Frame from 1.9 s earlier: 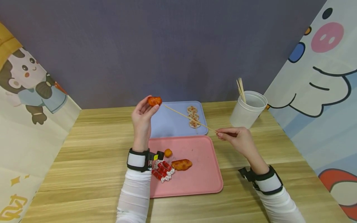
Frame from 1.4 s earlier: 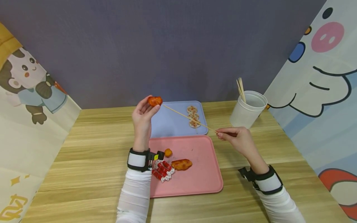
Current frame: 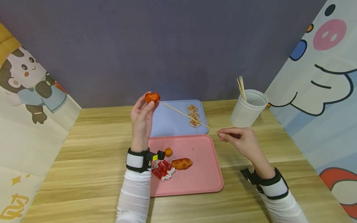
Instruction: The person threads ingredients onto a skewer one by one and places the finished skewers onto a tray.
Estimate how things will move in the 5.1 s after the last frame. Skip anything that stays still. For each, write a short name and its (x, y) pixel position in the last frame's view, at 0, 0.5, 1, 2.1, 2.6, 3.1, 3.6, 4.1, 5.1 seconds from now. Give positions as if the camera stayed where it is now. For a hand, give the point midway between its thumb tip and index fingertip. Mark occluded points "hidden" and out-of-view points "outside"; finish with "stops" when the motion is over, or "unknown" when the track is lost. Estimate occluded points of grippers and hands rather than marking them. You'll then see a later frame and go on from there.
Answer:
red-orange meat chunk: (152, 98) (151, 97) (152, 97) (165, 107) (173, 110) (181, 112) (186, 114) (188, 116) (192, 120)
left hand: (152, 98) (150, 97) (152, 97) (164, 106) (174, 110) (182, 114) (188, 116) (189, 117) (193, 121)

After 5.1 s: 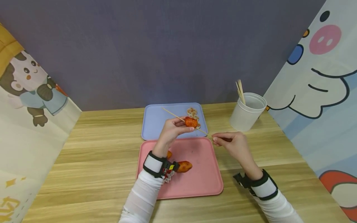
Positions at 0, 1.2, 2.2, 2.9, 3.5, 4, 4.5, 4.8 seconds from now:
bamboo skewer: (189, 123) (187, 122) (197, 123) (209, 121) (209, 121) (206, 119) (196, 116) (195, 116)
red-orange meat chunk: (191, 123) (203, 132) (212, 132) (223, 131) (223, 131) (221, 128) (213, 126) (212, 125)
orange chicken wing: (183, 167) (183, 167) (183, 167) (183, 167) (185, 167) (183, 156) (169, 132) (164, 122)
left hand: (193, 123) (207, 134) (196, 149) (184, 169) (184, 168) (185, 158) (173, 133) (167, 123)
right hand: (216, 137) (213, 140) (221, 140) (232, 138) (232, 138) (230, 135) (223, 132) (223, 132)

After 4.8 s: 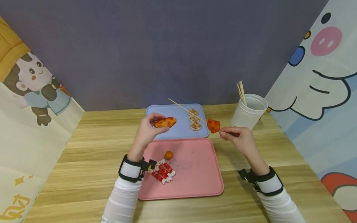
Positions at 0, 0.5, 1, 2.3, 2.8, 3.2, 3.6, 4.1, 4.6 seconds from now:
bamboo skewer: (196, 116) (197, 117) (195, 118) (190, 123) stops
red-orange meat chunk: (213, 126) (215, 126) (215, 128) (212, 132) stops
orange chicken wing: (165, 123) (160, 112) (150, 103) (151, 105) stops
left hand: (168, 123) (161, 111) (149, 100) stops
right hand: (223, 132) (225, 133) (225, 135) (222, 138) stops

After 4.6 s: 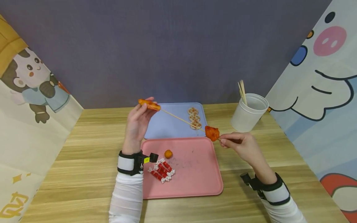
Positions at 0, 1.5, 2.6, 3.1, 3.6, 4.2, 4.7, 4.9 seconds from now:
orange chicken wing: (150, 105) (153, 105) (152, 105) (150, 105) (151, 105) (156, 109) stops
left hand: (149, 101) (149, 102) (149, 102) (147, 101) (148, 101) (156, 106) (157, 108) (157, 109)

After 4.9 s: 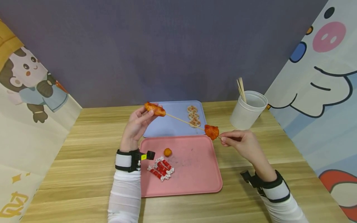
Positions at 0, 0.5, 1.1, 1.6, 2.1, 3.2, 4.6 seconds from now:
bamboo skewer: (189, 123) (187, 125) (188, 124) (188, 124) (188, 124) (205, 125) (208, 121)
red-orange meat chunk: (211, 132) (206, 133) (204, 134) (206, 133) (206, 134) (219, 133) (222, 130)
orange chicken wing: (156, 110) (173, 115) (180, 119) (183, 120) (183, 121) (199, 119) (203, 116)
small orange meatball: (167, 152) (167, 152) (167, 152) (167, 152) (167, 152) (167, 152) (170, 145)
left hand: (155, 108) (171, 117) (177, 121) (182, 123) (183, 123) (172, 142) (173, 149)
right hand: (223, 138) (216, 141) (215, 141) (216, 141) (215, 142) (228, 141) (231, 137)

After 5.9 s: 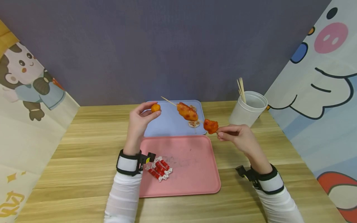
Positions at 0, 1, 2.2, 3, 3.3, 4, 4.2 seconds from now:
bamboo skewer: (191, 115) (185, 121) (185, 121) stops
red-orange meat chunk: (211, 126) (206, 130) (207, 130) (205, 132) stops
orange chicken wing: (187, 112) (182, 118) (183, 118) stops
small orange meatball: (156, 108) (148, 103) (152, 105) (158, 107) (159, 108) stops
left hand: (159, 107) (151, 101) (153, 102) (158, 106) (159, 107) (161, 109) (161, 109)
right hand: (220, 133) (216, 137) (217, 137) (215, 139) stops

